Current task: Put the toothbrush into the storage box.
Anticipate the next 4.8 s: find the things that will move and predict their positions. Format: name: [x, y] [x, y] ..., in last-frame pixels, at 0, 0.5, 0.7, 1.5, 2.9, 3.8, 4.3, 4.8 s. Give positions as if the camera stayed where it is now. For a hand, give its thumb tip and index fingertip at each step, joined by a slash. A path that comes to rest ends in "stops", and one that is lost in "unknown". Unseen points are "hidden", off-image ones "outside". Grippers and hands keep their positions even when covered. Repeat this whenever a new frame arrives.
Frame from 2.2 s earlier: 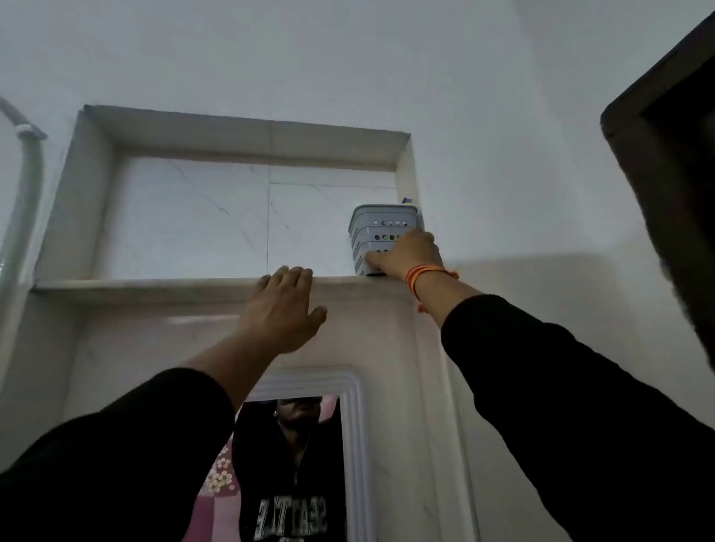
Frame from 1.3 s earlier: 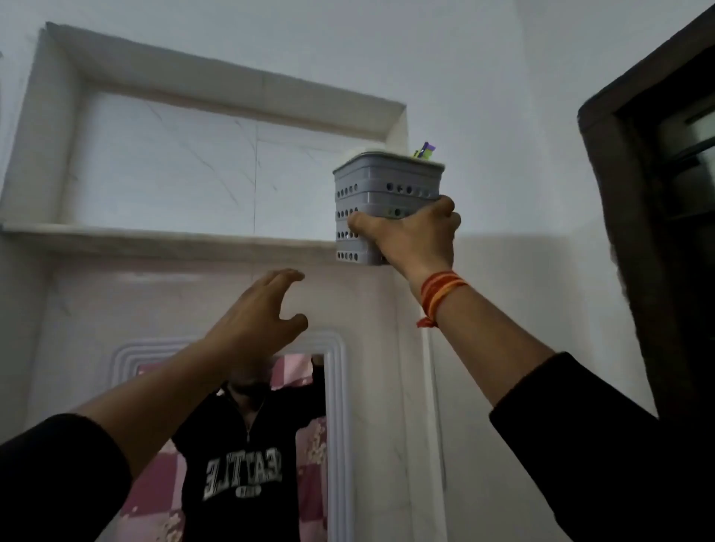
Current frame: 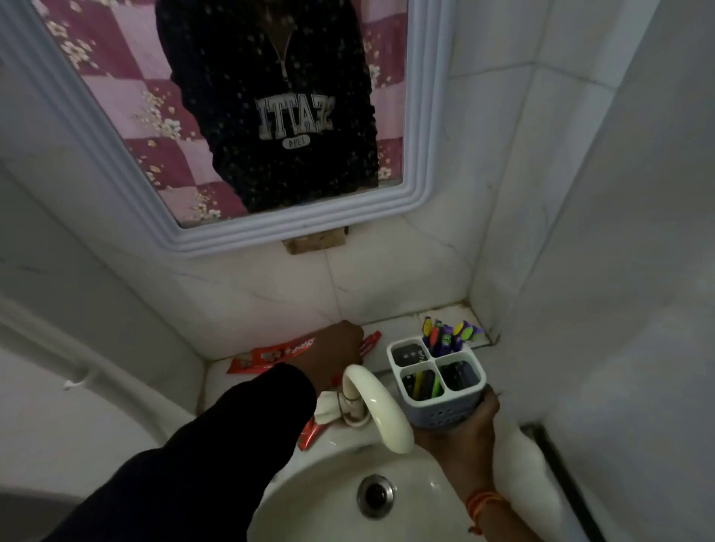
grey perforated storage box: [438, 383] [439, 388] [445, 402] [440, 387] stops
small red toothpaste tube: [369, 343] [444, 323] [467, 379] [471, 389] [467, 390] stops
flattened red toothpaste tube: [312, 434] [312, 434] [312, 434] [312, 434] [310, 434] [392, 339] [417, 403] [419, 399]
red and blue Colgate tube: hidden [285, 452] [285, 452] [285, 452] [285, 452] [285, 452] [285, 452] [270, 436]
left hand: [358, 361]/[351, 349] [440, 330]/[435, 304] [470, 363]/[461, 345] [327, 369]/[324, 352] [315, 424]/[308, 405] [388, 310]/[389, 302] [322, 354]/[319, 349] [298, 433]/[267, 416]
right hand: [399, 435]/[462, 375] [416, 451]/[463, 375] [423, 453]/[459, 378] [428, 453]/[451, 381] [426, 442]/[447, 376] [421, 426]/[450, 379] [423, 447]/[448, 376] [418, 420]/[438, 371]

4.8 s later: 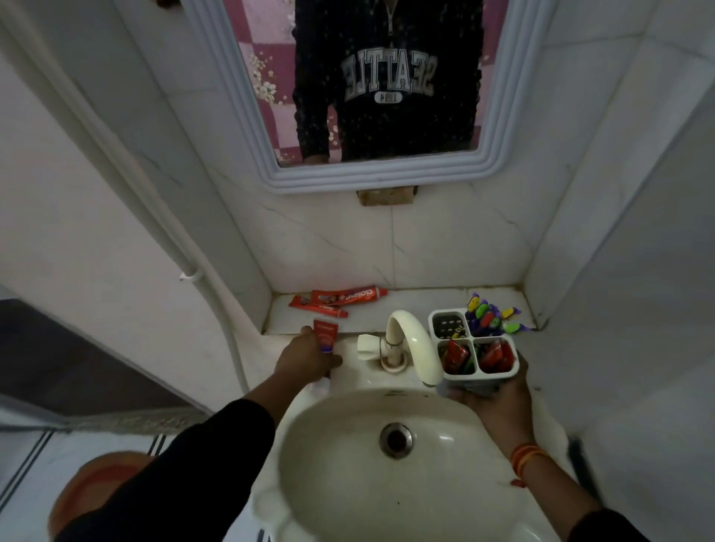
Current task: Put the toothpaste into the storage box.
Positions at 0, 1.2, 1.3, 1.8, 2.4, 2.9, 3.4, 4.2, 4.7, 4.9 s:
red and blue Colgate tube: [324, 344] [505, 330] [506, 336] [486, 367] [462, 357] [455, 350] [453, 346] [464, 355] [461, 350] [457, 347]
large red Closeup tube: [346, 296] [346, 296] [346, 296] [346, 296] [349, 291] [349, 289] [352, 286] [465, 313] [453, 310] [445, 304]
slim red toothpaste tube: [318, 307] [318, 307] [318, 307] [318, 307] [318, 307] [318, 307] [318, 307] [318, 307] [318, 307] [330, 320]
left hand: [341, 362]/[317, 344] [480, 342]/[479, 311] [475, 349]/[475, 320] [459, 335]/[465, 326] [380, 289]/[378, 285] [350, 294]/[354, 291] [358, 294]/[362, 285] [466, 307]/[462, 296] [343, 315]/[342, 299] [328, 319]/[328, 312]
right hand: [449, 371]/[477, 338] [485, 352]/[486, 342] [490, 345]/[481, 338] [445, 385]/[484, 350] [469, 361]/[485, 344] [458, 373]/[475, 346] [461, 371]/[467, 344] [447, 378]/[474, 347] [448, 375]/[462, 346] [454, 370]/[469, 345]

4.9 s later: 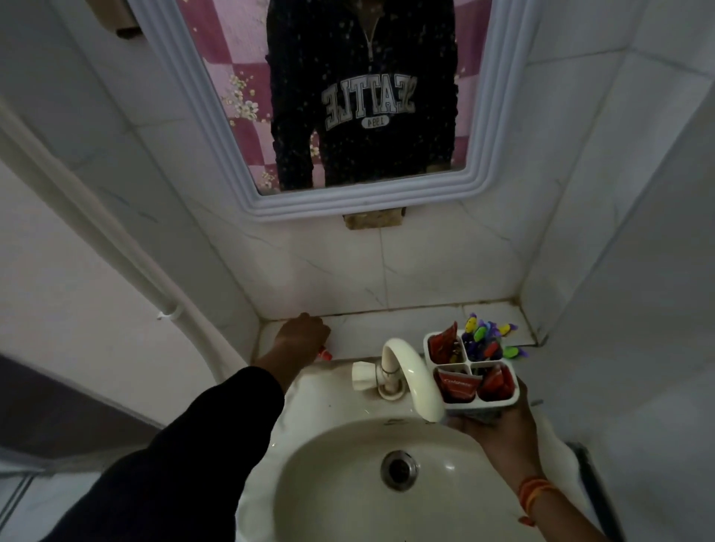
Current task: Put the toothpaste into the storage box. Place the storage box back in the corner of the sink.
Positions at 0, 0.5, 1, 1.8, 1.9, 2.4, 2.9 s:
grey perforated storage box: [471, 374] [471, 374] [471, 376] [483, 367] [486, 357] [499, 322] [503, 306]
small red toothpaste tube: [498, 382] [497, 383] [496, 382] [507, 372] [508, 360] [522, 324] [522, 303]
red and blue Colgate tube: [458, 386] [457, 385] [454, 386] [463, 375] [466, 359] [476, 317] [480, 299]
large red Closeup tube: [444, 344] [444, 347] [453, 346] [470, 339] [472, 324] [494, 280] [494, 269]
slim red toothpaste tube: [321, 353] [425, 323] hidden hidden hidden hidden hidden
left hand: [320, 347]/[319, 339] [414, 322]/[417, 304] [450, 316]/[421, 332] [473, 322]/[447, 334] [484, 305]/[453, 323] [492, 260]/[471, 287] [477, 252]/[473, 283]
right hand: [455, 399]/[469, 368] [495, 374]/[474, 367] [479, 386]/[478, 368] [463, 413]/[494, 359] [468, 404]/[498, 351] [493, 357]/[525, 308] [497, 339]/[523, 306]

